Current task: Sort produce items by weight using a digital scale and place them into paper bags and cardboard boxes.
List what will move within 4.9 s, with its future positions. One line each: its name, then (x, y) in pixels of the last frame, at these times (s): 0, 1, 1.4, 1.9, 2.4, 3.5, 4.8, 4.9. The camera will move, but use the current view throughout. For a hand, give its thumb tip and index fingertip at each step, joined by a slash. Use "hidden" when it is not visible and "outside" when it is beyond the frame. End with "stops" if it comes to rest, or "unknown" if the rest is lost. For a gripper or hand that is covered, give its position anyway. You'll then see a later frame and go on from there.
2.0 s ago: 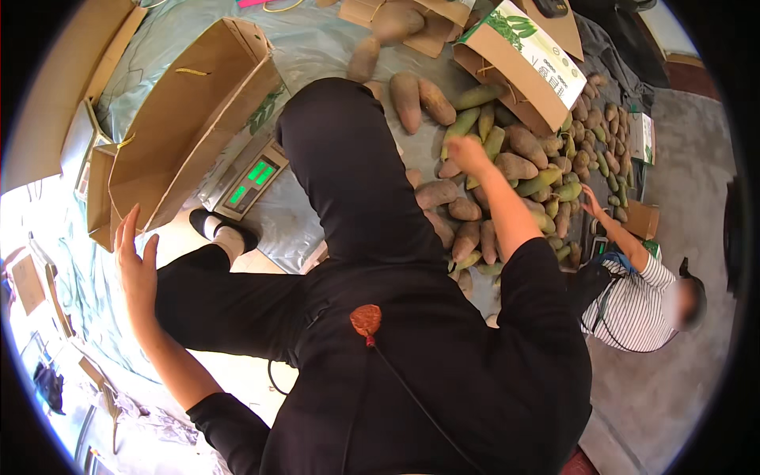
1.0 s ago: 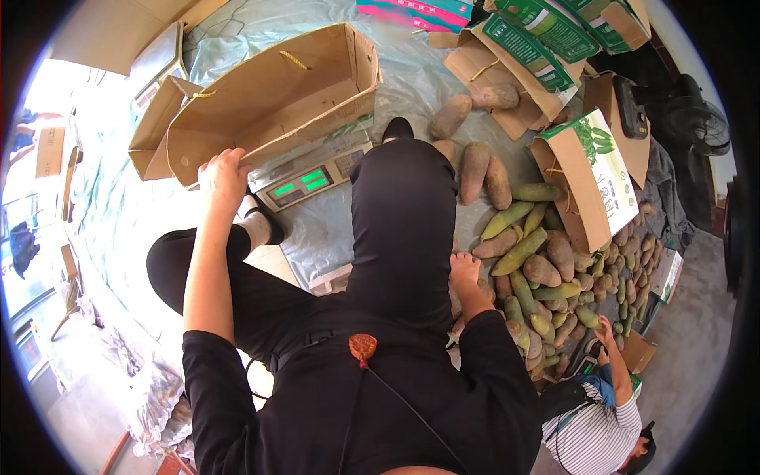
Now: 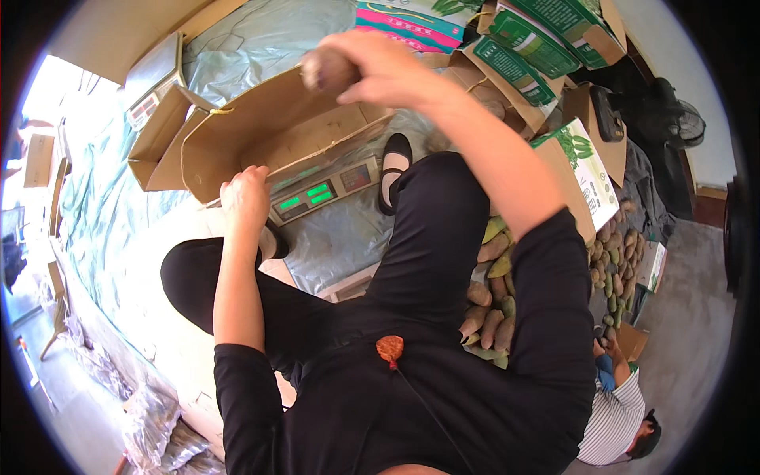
cardboard gift box with yellow handles: (279, 131) (293, 125) (296, 129) (303, 123) (294, 120) (272, 132) (292, 126) (294, 124)
muddy brown radish: (329, 71) (334, 123) stops
green radish: (516, 252) (516, 252) (516, 252) (511, 258) (511, 255) (320, 98) (300, 133) (300, 133)
left hand: (265, 186)/(264, 181) (260, 182)/(257, 170) (250, 184)/(247, 175) (260, 185)/(256, 179) (259, 187)/(258, 183) (264, 186)/(266, 181) (258, 186)/(256, 176) (259, 186)/(260, 177)
right hand: (341, 92)/(323, 51) (482, 108)/(480, 87) (528, 232)/(534, 224) (516, 243)/(533, 231) (518, 246)/(529, 238) (327, 89)/(336, 57) (481, 284)/(499, 281) (477, 285)/(498, 283)

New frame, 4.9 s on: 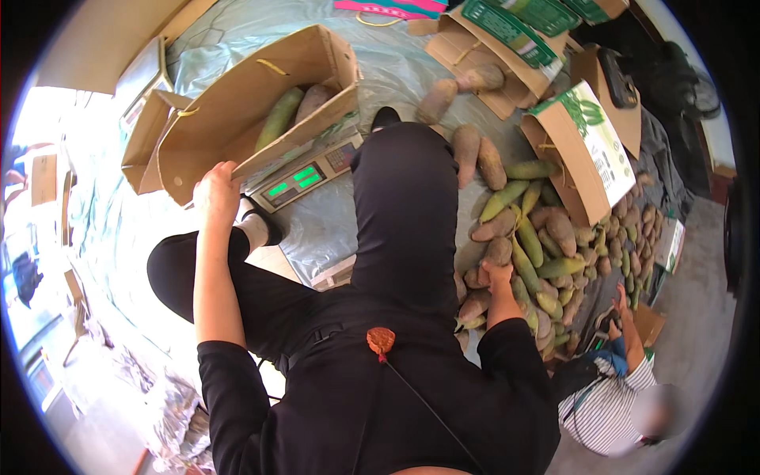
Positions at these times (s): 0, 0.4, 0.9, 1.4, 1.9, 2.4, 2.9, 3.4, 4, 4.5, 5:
long muddy brown radish: (495, 255) (494, 255) (502, 213) (398, 30) (240, 138) (246, 138) stops
yellowish green radish: hidden hidden hidden hidden hidden (483, 234) (483, 234) (483, 234) (478, 227) (439, 135) (235, 81)
left hand: (234, 179)/(235, 170) (237, 180)/(235, 172) (241, 183)/(238, 176) (235, 182)/(228, 178) (234, 184)/(230, 179) (230, 182)/(223, 178) (226, 181)/(219, 176) (225, 184)/(220, 180) (230, 183)/(224, 179) stops
right hand: (484, 264)/(507, 261) (486, 257)/(496, 259) (497, 220)/(499, 214) (407, 70)/(406, 11) (249, 144)/(227, 115) (355, 71)/(345, 43) (466, 202)/(471, 189) (484, 235)/(487, 217) (489, 236)/(484, 224) (488, 130)/(496, 92) (277, 72)/(245, 29)

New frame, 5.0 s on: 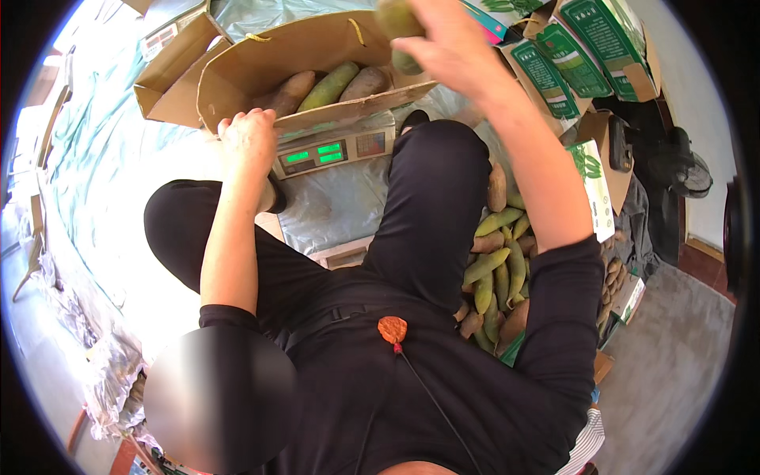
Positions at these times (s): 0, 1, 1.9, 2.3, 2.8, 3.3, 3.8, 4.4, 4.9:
yellowish green radish: (401, 30) hidden (359, 102) stops
tapered green radish: (499, 221) (493, 259) (486, 262) (466, 249) (470, 63) (310, 75) stops
long green radish: (484, 265) (484, 265) (484, 265) (484, 265) (484, 265) (484, 265) (484, 265) (459, 262) (468, 240)
right hand: (405, 43)/outside (466, 260)/(472, 250) (469, 268)/(478, 271) (459, 270)/(468, 260) (487, 111)/(494, 74) (440, 92)/(443, 65) (452, 269)/(465, 260) (438, 288)/(456, 281) (461, 259)/(465, 250)

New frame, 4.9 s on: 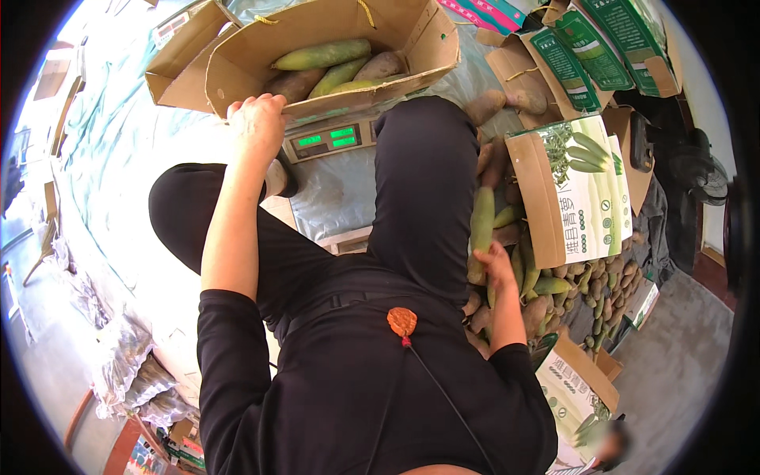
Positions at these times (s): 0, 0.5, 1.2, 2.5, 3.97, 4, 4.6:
long green radish: (481, 232) (440, 17) (316, 85) stops
thick green radish: (497, 275) (497, 275) (497, 275) (497, 269) (361, 51) (368, 58) (374, 68)
left hand: (282, 117)/(278, 110) (286, 117)/(282, 113) (294, 118)/(285, 105) (279, 114)/(269, 102) (294, 118)/(283, 112) (294, 118)/(283, 111) (284, 86)/(271, 76)
right hand: (475, 251)/(480, 242) (474, 70)/(477, 24) (488, 180)/(489, 168) (484, 288)/(505, 283) (410, 53)/(401, 19) (408, 53)/(399, 21) (499, 121)/(500, 108)

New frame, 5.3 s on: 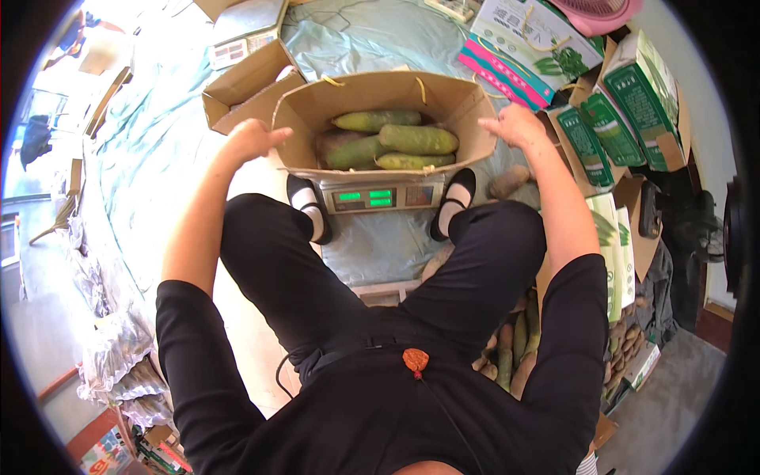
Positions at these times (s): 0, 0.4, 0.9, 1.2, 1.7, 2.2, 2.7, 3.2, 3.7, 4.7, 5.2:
cardboard gift box with yellow handles: (382, 128) (372, 131) (243, 156) (174, 256) (233, 336) (249, 380) (249, 380) (249, 380) (249, 380) hidden hidden
cardboard gift box with radish print: (594, 255) (594, 255) (594, 255) (594, 255) (594, 255) (594, 255) (594, 255) (576, 257) (606, 245) (391, 121) (414, 133)
left hand: (289, 131)/(265, 147) (281, 141)/(275, 148) (201, 189)/(209, 196) (172, 280)/(174, 283) (211, 360)/(212, 367) (192, 276)/(183, 268) (289, 241)/(290, 228) (285, 254)/(285, 243) (276, 267)/(278, 262) (346, 160)/(352, 129) (347, 163)/(352, 136)
right hand: (482, 122)/(502, 128) (487, 119)/(497, 121) (377, 86)/(393, 83) (266, 171)/(271, 162) (280, 306)/(278, 296) (217, 230)/(222, 225) (553, 252)/(546, 252) (553, 291)/(543, 285) (607, 277)/(610, 276) (341, 160)/(339, 156) (552, 159)/(553, 140)

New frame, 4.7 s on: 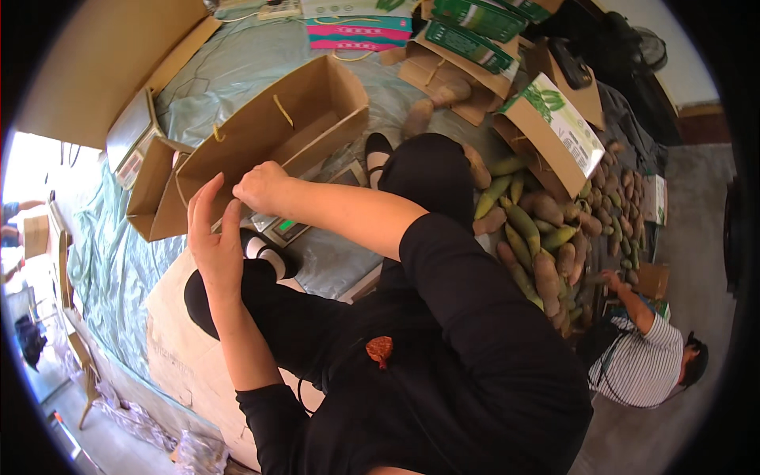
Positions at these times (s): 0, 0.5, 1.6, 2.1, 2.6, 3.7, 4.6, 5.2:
cardboard gift box with radish print: (271, 142) (283, 143) (281, 144) (287, 140) (277, 139) (269, 156) (275, 153) (274, 150)
green radish with pale tip: (492, 196) (492, 196) (492, 196) (504, 190) (510, 196) (254, 173) hidden hidden
left hand: (234, 203)/(223, 178) (245, 202)/(236, 180) (248, 210)/(242, 187) (252, 207)/(247, 183) (251, 209)/(250, 196) (252, 218)/(257, 211) (248, 216)/(245, 206) (252, 216)/(248, 202)
right hand: (252, 200)/(250, 197) (416, 78)/(409, 62) (464, 211)/(463, 214) (502, 211)/(498, 217) (526, 209)/(520, 219) (270, 153)/(292, 151) (456, 140)/(454, 134) (453, 227)/(454, 206)

